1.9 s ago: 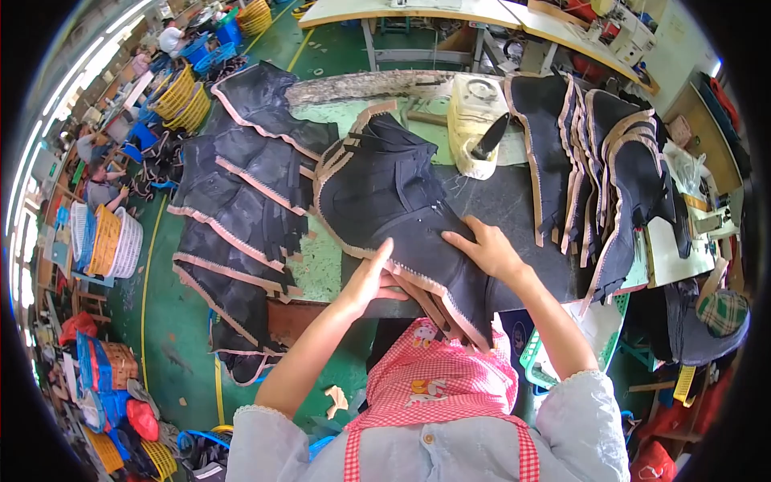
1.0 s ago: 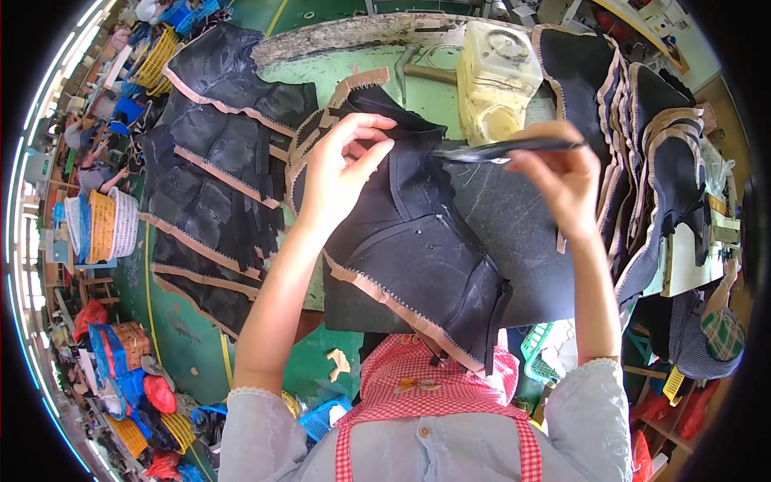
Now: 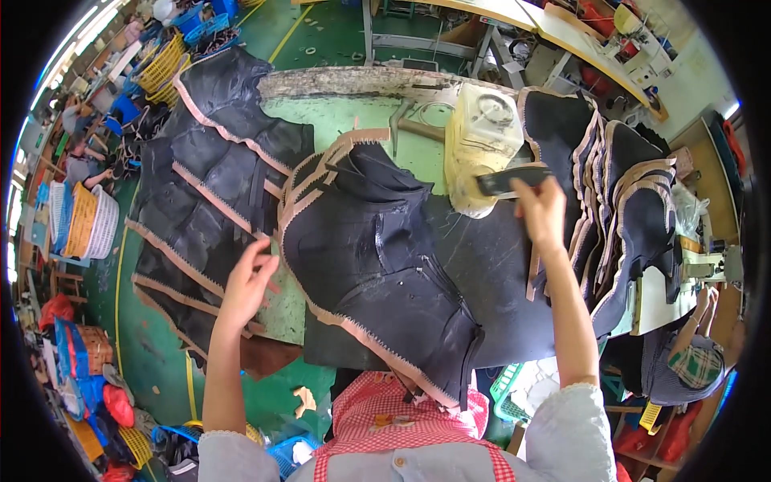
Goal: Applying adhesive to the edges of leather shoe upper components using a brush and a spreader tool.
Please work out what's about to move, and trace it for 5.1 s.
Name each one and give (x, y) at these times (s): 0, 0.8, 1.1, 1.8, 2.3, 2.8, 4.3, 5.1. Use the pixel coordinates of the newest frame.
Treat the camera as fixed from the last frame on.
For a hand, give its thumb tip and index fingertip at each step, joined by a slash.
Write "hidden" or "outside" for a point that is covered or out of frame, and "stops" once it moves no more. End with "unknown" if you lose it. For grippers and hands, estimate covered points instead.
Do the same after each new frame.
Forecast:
black glue brush: (512, 180) (348, 194) (380, 238) (521, 172) (350, 254) (496, 199) (418, 363) (476, 325)
black shoe upper with tan trim: (379, 259) (392, 254) (395, 262) (386, 256) (390, 269) (383, 258) stops
left hand: (275, 257)/(272, 240) (301, 259)/(314, 246) (300, 259)/(312, 245) (281, 231)/(305, 212) (294, 213)/(320, 196) (286, 163)/(322, 163) (302, 199)/(311, 184) (294, 199)/(305, 181)
right hand: (517, 182)/(520, 178) (361, 199)/(356, 192) (382, 243)/(374, 230) (524, 175)/(529, 170) (356, 256)/(353, 244) (496, 202)/(493, 206) (439, 382)/(421, 373) (490, 323)/(483, 316)

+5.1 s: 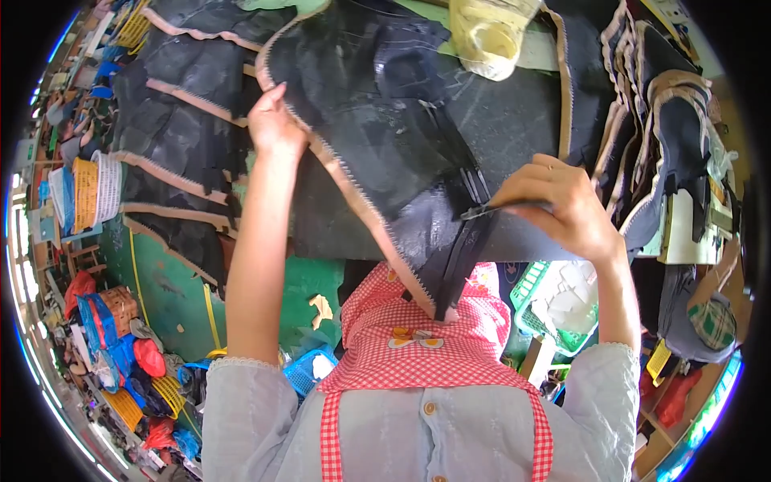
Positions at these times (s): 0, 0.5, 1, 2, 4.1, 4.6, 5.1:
black glue brush: (500, 208) (560, 93) (526, 55) (515, 50) (458, 116) (555, 60) (440, 153)
black shoe upper with tan trim: (385, 145) (196, 82) (186, 77) stops
black shoe upper with tan trim: hidden (389, 139) (389, 139) (387, 149) (398, 128) (391, 130) (392, 123)
left hand: (284, 83)/(296, 64) (92, 77)/(98, 66) (382, 42)/(392, 21) (292, 90)/(286, 86) (289, 97)/(301, 99) (284, 88)/(290, 70) (298, 36)/(301, 25)
right hand: (516, 210)/(508, 200) (566, 94)/(564, 87) (528, 57)/(539, 58) (515, 57)/(519, 47) (464, 122)/(459, 116) (556, 56)/(559, 70) (450, 154)/(441, 142)

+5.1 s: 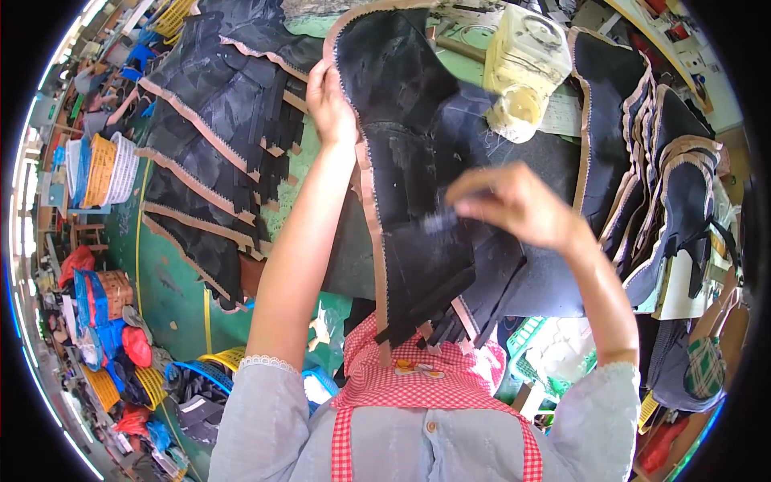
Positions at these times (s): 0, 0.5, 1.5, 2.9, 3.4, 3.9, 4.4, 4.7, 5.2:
black glue brush: (455, 210) (563, 112) (417, 230) (567, 129) (554, 129) (493, 130) (521, 95) (550, 119) (419, 105)
black shoe upper with tan trim: (410, 169) (419, 178) (424, 176) (204, 163) stops
black shoe upper with tan trim: hidden hidden hidden (441, 194) (437, 187) (421, 186) (446, 194) (421, 192) (420, 180)
left hand: (328, 69)/(331, 57) (332, 82)/(330, 59) (336, 77)/(331, 62) (406, 96)/(424, 70) (425, 95)/(435, 80) (406, 94)/(430, 69) (364, 95)/(368, 64) (317, 131)/(318, 101) (319, 134)/(315, 121)
right hand: (464, 212)/(458, 199) (561, 109)/(568, 123) (441, 222)/(437, 207) (574, 126)/(570, 132) (558, 137)/(558, 125) (506, 135)/(504, 118) (518, 116)/(526, 110) (551, 121)/(555, 109) (427, 107)/(428, 92)

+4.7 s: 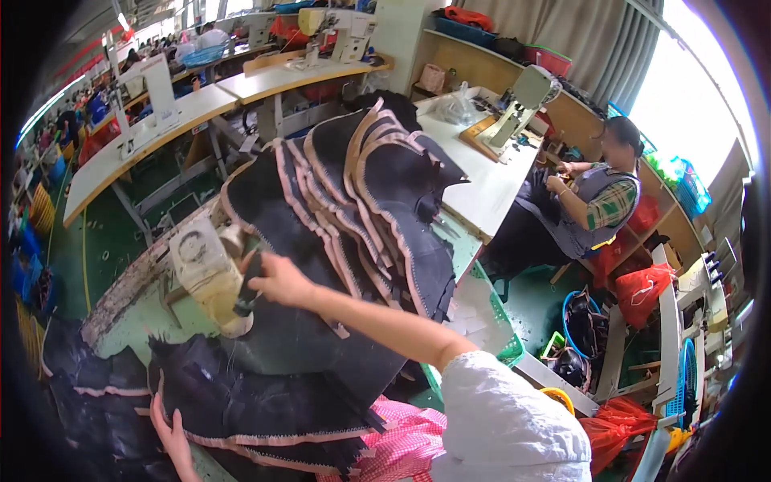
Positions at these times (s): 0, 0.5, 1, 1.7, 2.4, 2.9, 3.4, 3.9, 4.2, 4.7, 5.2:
black glue brush: (249, 283) (180, 372) (195, 424) (244, 420) (188, 383) (256, 405) (246, 294) (312, 421) (293, 458) (316, 466) (295, 378)
black shoe upper with tan trim: (259, 392) (245, 390) (250, 392) (247, 398) (248, 397) (239, 392) (243, 401) (237, 397) (241, 390) (253, 392) (249, 390)
left hand: (173, 413)/(155, 394) (173, 417)/(165, 410) (192, 423)/(194, 422) (171, 423)/(176, 421) (171, 414)/(168, 400) (147, 389)/(147, 375) (168, 409)/(163, 392) (164, 395)/(157, 385) (165, 396)/(158, 386) (169, 395)/(161, 384) (164, 402)/(152, 394)
right hand: (249, 285)/(247, 271) (184, 368)/(176, 361) (193, 412)/(185, 409) (246, 410)/(240, 408) (189, 380)/(185, 376) (250, 395)/(244, 389) (241, 292)/(251, 295) (311, 415)/(304, 411) (324, 443)/(301, 451) (336, 449)/(316, 458) (298, 380)/(293, 380)

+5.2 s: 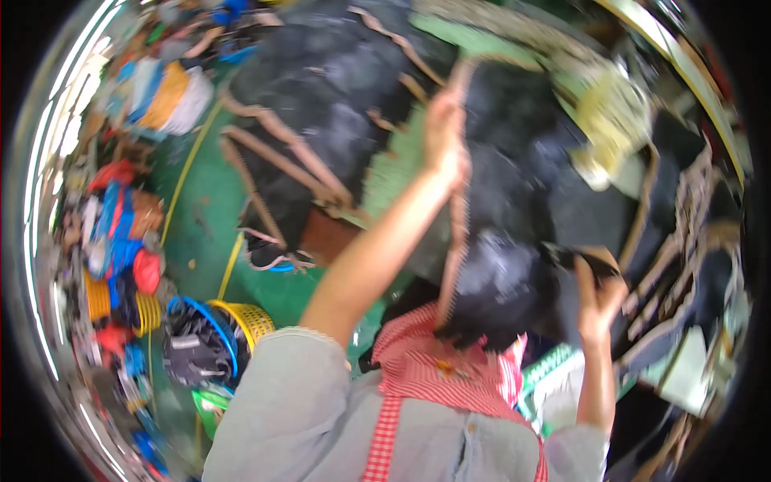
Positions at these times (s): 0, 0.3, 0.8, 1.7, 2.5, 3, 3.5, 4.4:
black glue brush: (581, 261) (612, 237) (609, 148) (569, 144) (616, 169) (625, 152) (628, 191) (530, 156)
black shoe upper with tan trim: (506, 199) (392, 132) (271, 163) stops
black shoe upper with tan trim: hidden (503, 202) (503, 202) (497, 201) (491, 193) (495, 195) (507, 214) (540, 224)
left hand: (455, 107)/(448, 90) (283, 89)/(275, 71) (213, 119)/(201, 109) (535, 117)/(537, 117) (533, 119)/(536, 119) (532, 116)/(539, 111) (480, 210)/(490, 177) (496, 243)/(491, 238)
right hand: (580, 266)/(578, 260) (618, 238)/(615, 238) (611, 154)/(618, 152) (569, 153)/(567, 140) (627, 170)/(632, 168) (619, 153)/(624, 145) (629, 183)/(626, 186) (538, 175)/(532, 162)

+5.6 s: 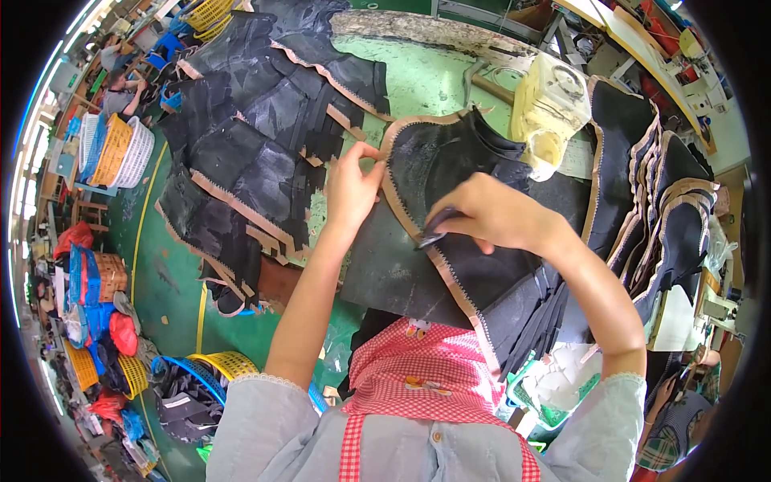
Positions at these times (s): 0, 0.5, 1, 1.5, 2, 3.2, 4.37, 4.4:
black glue brush: (440, 225) (421, 135) (580, 172) (555, 177) (474, 309) (501, 200) (480, 291) (483, 289)
black shoe upper with tan trim: (464, 229) (468, 235) (478, 227) (425, 217) (426, 225) (423, 225) outside outside
left hand: (380, 165)/(374, 161) (384, 162)/(378, 156) (391, 152)/(385, 144) (361, 174)/(356, 176) (387, 227)/(379, 229) (379, 218)/(398, 207) outside outside
right hand: (445, 205)/(436, 199) (432, 149)/(430, 141) (569, 174)/(568, 170) (557, 172)/(558, 183) (480, 300)/(476, 289) (512, 199)/(517, 218) (476, 297)/(468, 294) (479, 295)/(471, 291)

